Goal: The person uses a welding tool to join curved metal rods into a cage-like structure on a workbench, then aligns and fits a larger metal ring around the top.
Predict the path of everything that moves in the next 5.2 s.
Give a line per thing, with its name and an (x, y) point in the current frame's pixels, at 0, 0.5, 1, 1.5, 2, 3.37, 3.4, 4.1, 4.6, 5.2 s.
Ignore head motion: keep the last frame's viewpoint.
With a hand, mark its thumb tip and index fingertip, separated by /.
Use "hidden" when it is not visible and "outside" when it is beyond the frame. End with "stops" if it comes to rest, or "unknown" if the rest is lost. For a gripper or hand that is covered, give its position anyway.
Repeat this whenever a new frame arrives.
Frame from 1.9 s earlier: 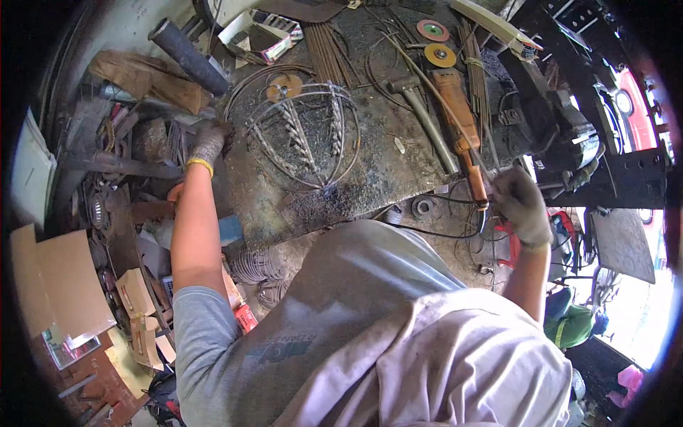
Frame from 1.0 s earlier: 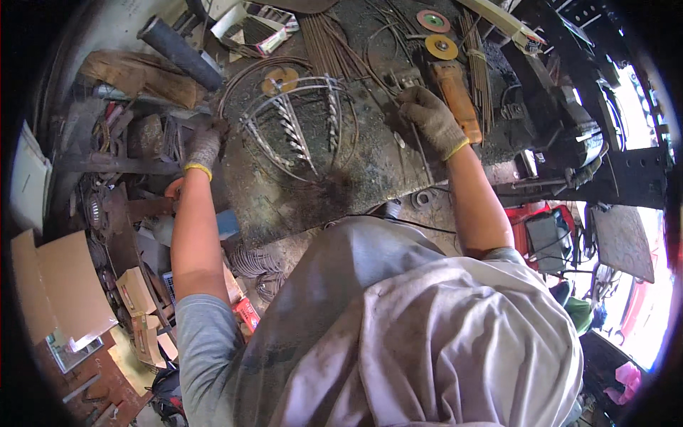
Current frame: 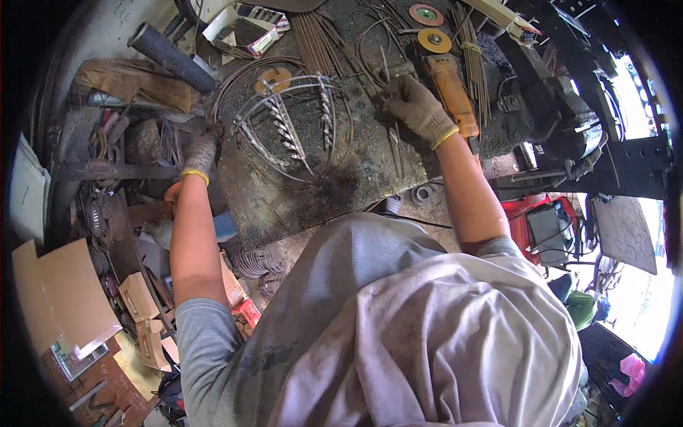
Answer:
curved metal rod: (357, 51) (357, 51) (357, 51) (357, 51) (363, 53) outside outside (269, 88) (353, 66) (354, 60)
long thin metal rod: (393, 109) (386, 58) (349, 40) stops
thin dark metal rod: (390, 139) (396, 128) (403, 115) (381, 123) (385, 158) stops
left hand: (218, 125)/(212, 123) (223, 124)/(217, 123) (221, 126)/(216, 123) (219, 126)/(209, 123) (222, 123)/(215, 122) (223, 123)/(215, 121) (215, 122)/(207, 118) (245, 148)/(237, 138) (236, 160)/(230, 149) (244, 149)/(235, 139)
right hand: (385, 104)/(387, 91) (382, 54)/(387, 46) (412, 76)/(417, 70) (385, 123)/(382, 117) (387, 79)/(392, 76) (424, 34)/(414, 27) (418, 35)/(408, 30) (324, 89)/(320, 73) (380, 93)/(379, 81) (355, 104)/(358, 95)

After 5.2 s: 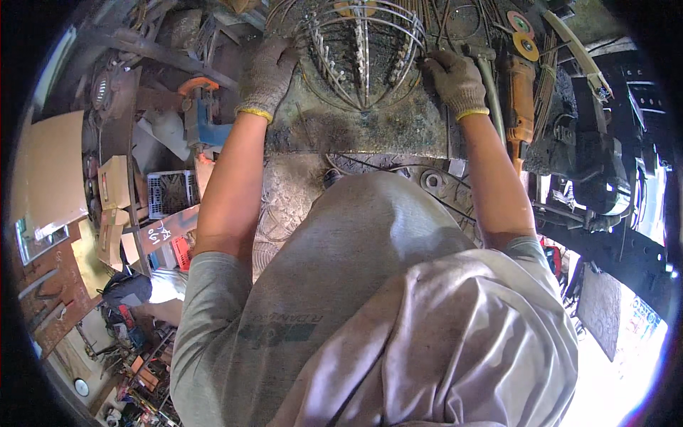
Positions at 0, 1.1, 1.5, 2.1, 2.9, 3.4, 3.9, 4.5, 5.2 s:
left hand: (295, 51)/(289, 40) (295, 51)/(288, 42) (286, 55)/(286, 46) (296, 52)/(287, 45) (287, 57)/(277, 50) (290, 56)/(281, 52) stops
right hand: (429, 59)/(433, 54) (428, 52)/(431, 44) (428, 54)/(430, 44) (450, 51)/(447, 43) (428, 60)/(431, 53) stops

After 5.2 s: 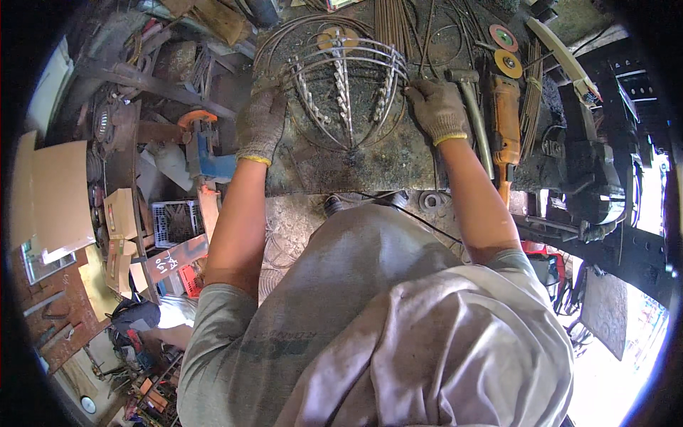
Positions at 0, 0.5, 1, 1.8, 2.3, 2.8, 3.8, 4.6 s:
left hand: (282, 96)/(274, 92) (283, 95)/(274, 91) (300, 76)/(294, 67) (315, 66)/(309, 58) (316, 66)/(309, 59) (313, 71)/(308, 63) stops
right hand: (408, 90)/(414, 84) (408, 90)/(414, 84) (408, 89)/(413, 82) (407, 90)/(412, 84) (409, 93)/(417, 85) (456, 133)/(458, 123) (491, 167)/(491, 159) (549, 216)/(555, 213)

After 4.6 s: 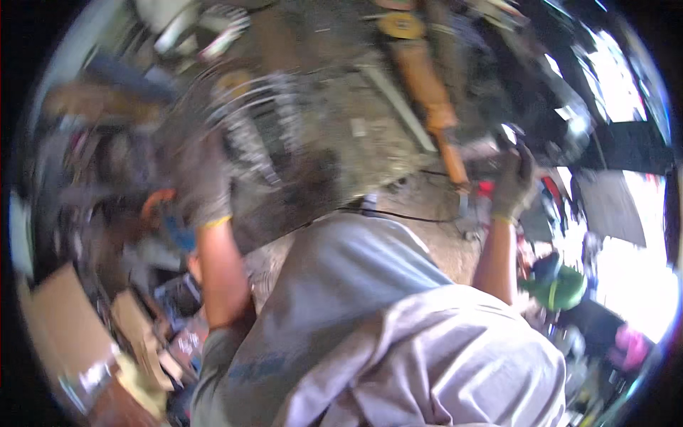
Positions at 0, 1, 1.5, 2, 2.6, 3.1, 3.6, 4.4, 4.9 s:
wire cage with curved ribs: (256, 126) (257, 138) (252, 141) (255, 138) (253, 142) (255, 143) stops
welding electrode holder: hidden (573, 140) (618, 175) (514, 32) (352, 35) (335, 44) (332, 48) (344, 38) (342, 41)
right hand: (507, 151)/(512, 144) (555, 146)/(551, 137) (613, 199)/(614, 171) (516, 67)/(500, 56) (378, 74)/(380, 37) (365, 85)/(364, 45) (362, 88)/(362, 47) (370, 83)/(372, 45) (369, 83)/(370, 44)

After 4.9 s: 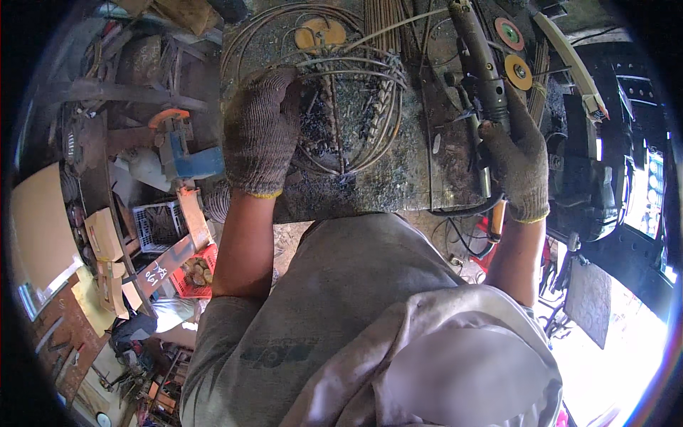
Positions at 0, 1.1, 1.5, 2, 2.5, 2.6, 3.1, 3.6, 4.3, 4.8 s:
welding electrode holder: (480, 66) (475, 70) (470, 69) (465, 70) hidden hidden hidden (469, 72) (501, 81) (518, 107)
left hand: (288, 93)/(289, 72) (286, 95)/(287, 74) (287, 95)/(288, 73) (288, 91)/(288, 72) (284, 95)/(287, 74) (284, 95)/(287, 74) (294, 85)/(288, 75) (292, 84)/(286, 73) (290, 85)/(281, 72) (277, 90)/(262, 75)
right hand: (485, 123)/(500, 84) (481, 125)/(498, 85) (477, 124)/(491, 86) (473, 126)/(489, 85) (477, 125)/(480, 85) (476, 123)/(476, 87) (485, 123)/(503, 85) (475, 126)/(489, 90) (491, 123)/(510, 93) (509, 130)/(521, 108)

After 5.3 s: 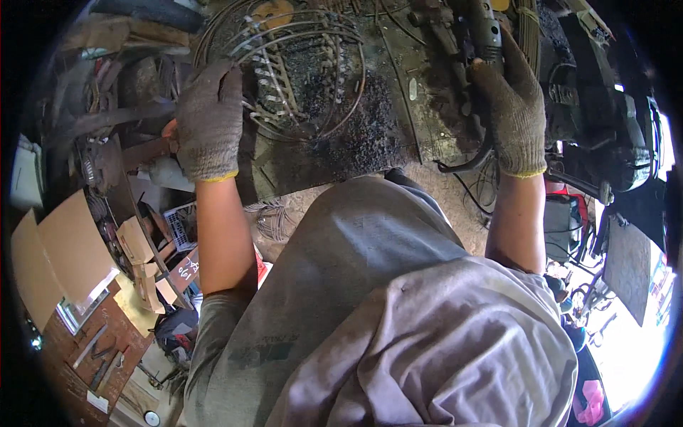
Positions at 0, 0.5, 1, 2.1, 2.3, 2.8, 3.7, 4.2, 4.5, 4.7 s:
wire cage with curved ribs: (293, 77) (295, 80) (293, 81) (294, 84) (296, 82) (289, 84) (304, 66) (307, 65) (302, 71) (298, 74)
welding electrode holder: (483, 30) (438, 10) (409, 9) hidden hidden (446, 0) (518, 58) (498, 12) outside outside
left hand: (235, 73)/(227, 64) (238, 69)/(232, 60) (239, 71)/(233, 60) (247, 69)/(233, 58) (251, 66)/(237, 55) (250, 130)/(239, 146) (319, 170)/(317, 146) (322, 172)/(320, 153) (317, 170)/(310, 149) (312, 168)/(303, 148)
right hand: (476, 63)/(492, 31) (446, 63)/(459, 24) (427, 67)/(442, 22) (439, 71)/(440, 32) (443, 68)/(449, 26) (452, 59)/(468, 24) (529, 90)/(499, 74) (512, 48)/(491, 34) (503, 11)/outside outside/(474, 6)

